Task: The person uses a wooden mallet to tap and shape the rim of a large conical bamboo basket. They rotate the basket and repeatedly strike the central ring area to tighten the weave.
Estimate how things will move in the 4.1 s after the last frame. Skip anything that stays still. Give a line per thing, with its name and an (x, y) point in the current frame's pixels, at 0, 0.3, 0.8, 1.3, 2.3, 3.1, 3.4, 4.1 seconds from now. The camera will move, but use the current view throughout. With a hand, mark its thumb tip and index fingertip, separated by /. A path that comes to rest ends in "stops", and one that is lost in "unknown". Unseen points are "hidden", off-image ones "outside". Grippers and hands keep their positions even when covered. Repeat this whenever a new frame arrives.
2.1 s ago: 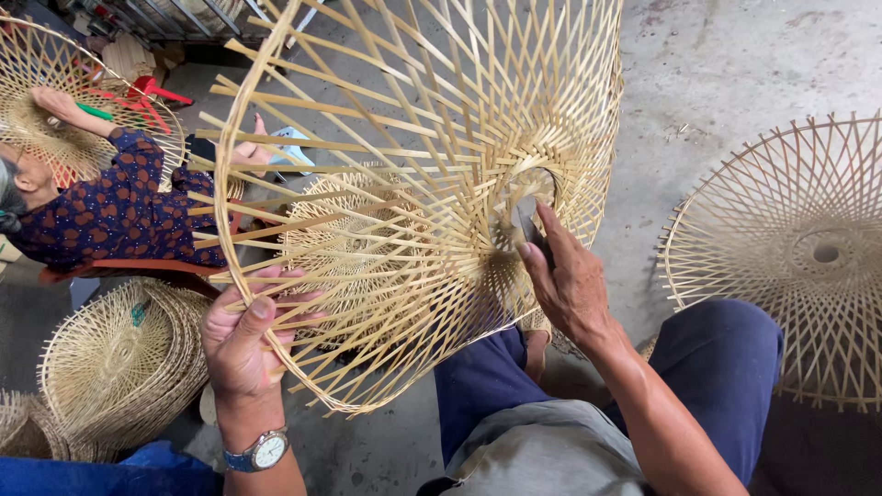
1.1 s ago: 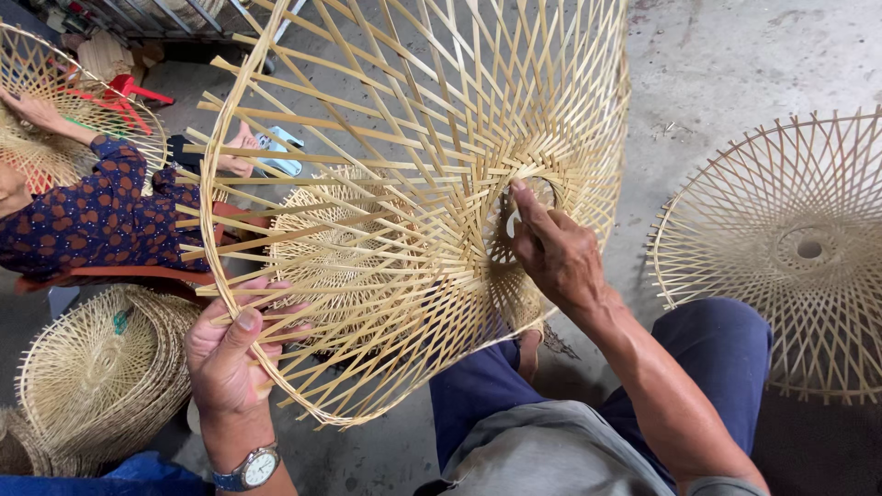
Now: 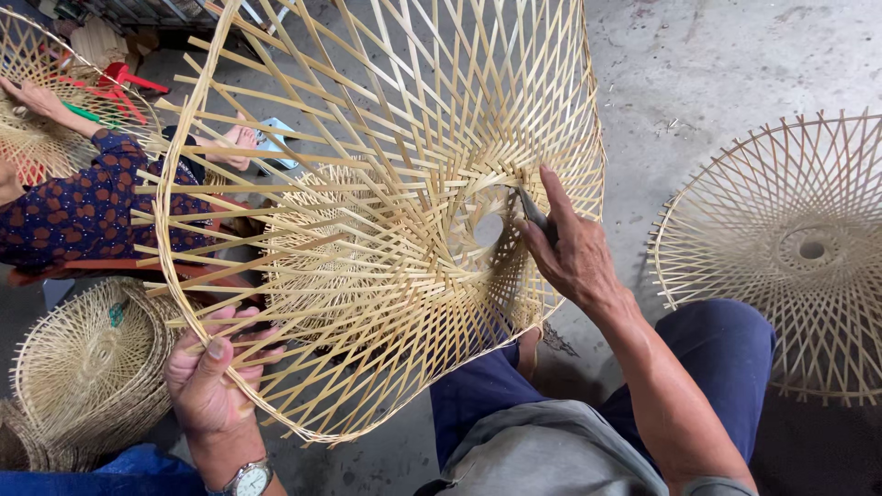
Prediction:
wooden-handled metal blade tool: (546, 231) (541, 224) (576, 220) (587, 221) (590, 220) (553, 219) (552, 222) (581, 241)
right hand: (525, 228)/(552, 163) (520, 223)/(534, 161) (569, 192)/(564, 152) (564, 220)/(586, 159) (580, 189)/(578, 147) (529, 219)/(551, 158) (528, 214)/(541, 158) (560, 238)/(554, 192)

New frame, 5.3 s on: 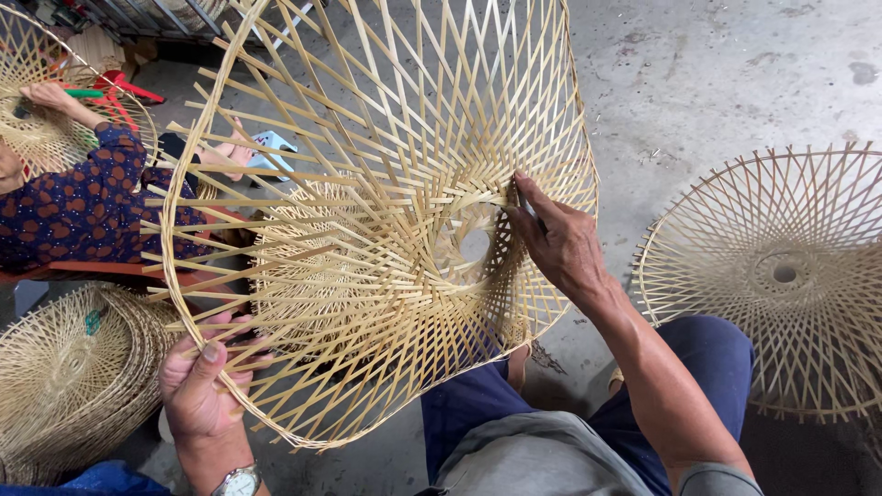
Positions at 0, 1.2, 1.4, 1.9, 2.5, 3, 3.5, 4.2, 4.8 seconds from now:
wooden-handled metal blade tool: (540, 229) (519, 234) (519, 234) (526, 247) (489, 274) (481, 257) (523, 275) (523, 260) (569, 258)
right hand: (513, 215)/(521, 171) (499, 244)/(514, 183) (503, 242)/(516, 182) (502, 236)/(499, 193) (471, 275)/(469, 221) (456, 250)/(466, 192) (499, 217)/(499, 181) (489, 231)/(489, 235) (544, 208)/(537, 231)

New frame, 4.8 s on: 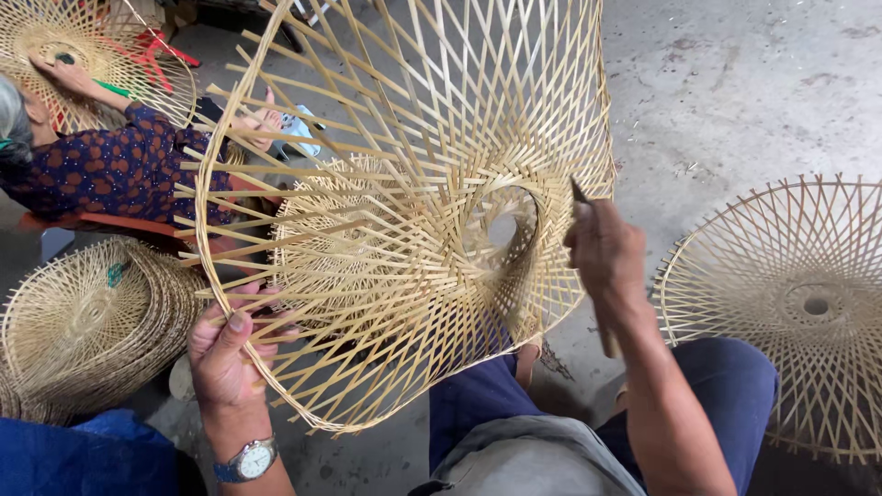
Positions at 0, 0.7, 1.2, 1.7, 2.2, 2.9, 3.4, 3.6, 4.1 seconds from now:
large conical woven bamboo basket: (434, 196) (449, 185) (439, 196) (430, 199) (426, 198) (417, 199) stops
wooden-handled metal blade tool: (595, 262) (560, 268) (530, 268) (529, 269) (558, 239) (570, 237) stops
left hand: (241, 318)/(252, 293) (248, 277)/(261, 255) (236, 305)/(249, 279) (240, 312)/(251, 284) stops
right hand: (576, 210)/(565, 232) (545, 241)/(547, 238) (509, 231)/(513, 226) (502, 221)/(506, 222) (511, 211)/(518, 207) (507, 210)/(517, 213) (497, 214)/(510, 216) stops

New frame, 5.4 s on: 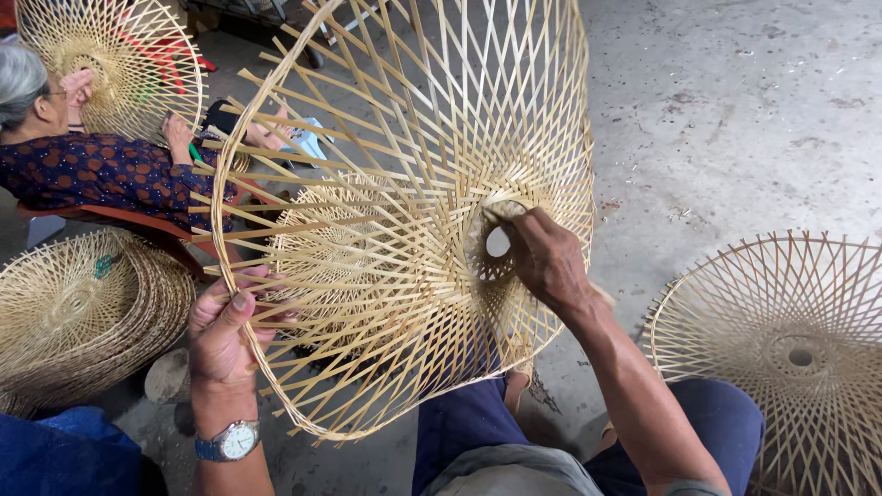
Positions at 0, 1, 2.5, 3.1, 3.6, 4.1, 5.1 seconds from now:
large conical woven bamboo basket: (436, 204) (438, 205) (431, 207) (448, 210) (461, 209) (454, 204) (441, 202)
wooden-handled metal blade tool: (551, 259) (543, 273) (544, 278) (571, 300) (577, 288) (553, 318) (574, 305)
left hand: (246, 294)/(261, 272) (243, 294)/(257, 271) (244, 297)/(260, 273) (249, 294)/(264, 273) (252, 294)/(269, 272) (250, 288)/(264, 268) (236, 272)/(251, 250)
right hand: (506, 229)/(510, 223) (498, 254)/(504, 243) (502, 251)/(503, 248) (508, 268)/(511, 264) (515, 265)/(521, 266) (492, 295)/(487, 283) (510, 280)/(520, 258)

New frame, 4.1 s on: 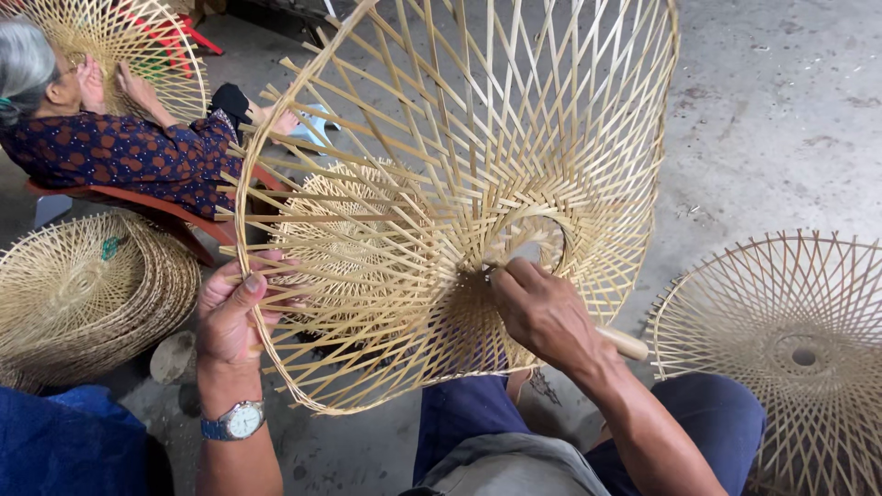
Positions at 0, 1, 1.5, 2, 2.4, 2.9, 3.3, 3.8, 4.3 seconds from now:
large conical woven bamboo basket: (466, 196) (452, 193) (465, 194) (484, 207) (499, 211) (507, 219) (525, 209) (519, 124) (483, 223)
wooden-handled metal blade tool: (565, 313) (587, 300) (620, 252) (818, 122) (857, 132) (861, 157) outside (822, 271) (689, 350)
left hand: (258, 277)/(273, 257) (244, 260)/(259, 238) (249, 259)/(265, 241) (246, 270)/(266, 249) (265, 241)/(286, 225) (557, 367)/(537, 308) (611, 334)/(564, 293) (553, 224)/(522, 198) (535, 288)/(489, 253)
right hand: (503, 288)/(499, 276) (521, 274)/(532, 251) (531, 239)/(558, 192) (737, 83)/outside (805, 72)/(849, 38) (806, 83)/(829, 89) (849, 91)/outside (817, 197)/(866, 195) (703, 292)/(711, 298)

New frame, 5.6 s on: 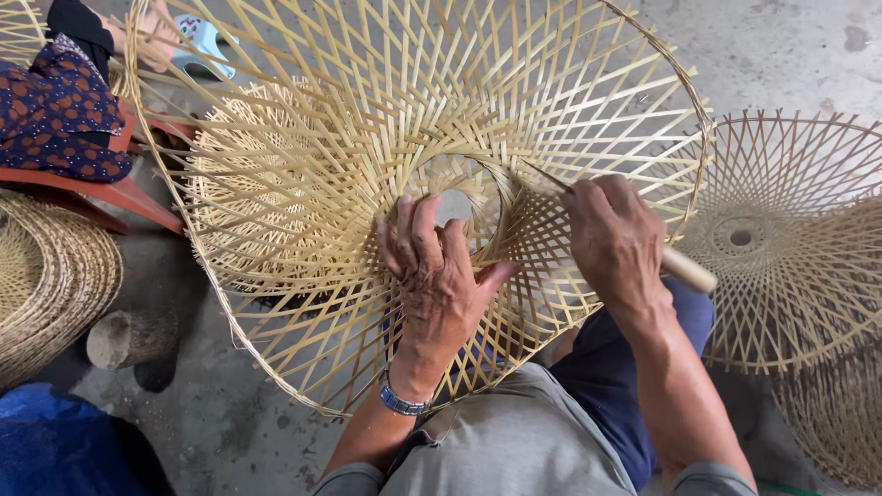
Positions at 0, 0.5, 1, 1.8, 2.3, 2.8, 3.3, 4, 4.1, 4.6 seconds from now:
wooden-handled metal blade tool: (620, 229) (622, 232) (617, 234) (591, 248) (563, 247) (550, 247) (558, 254) (584, 257) (585, 259) (597, 265)
left hand: (514, 269)/(456, 219) (512, 271)/(457, 222) (516, 273)/(459, 225) (525, 269)/(464, 227) (490, 257)/(459, 223) (463, 256)/(453, 218) (513, 265)/(456, 223) (518, 267)/(459, 227) stops
right hand: (570, 204)/(575, 198) (563, 206)/(563, 197) (559, 215)/(560, 205) (546, 219)/(556, 216) (511, 237)/(515, 219) (504, 233)/(505, 225) (505, 232)/(513, 213) (516, 233)/(526, 220) (523, 229)/(528, 223) (534, 235)/(534, 230)

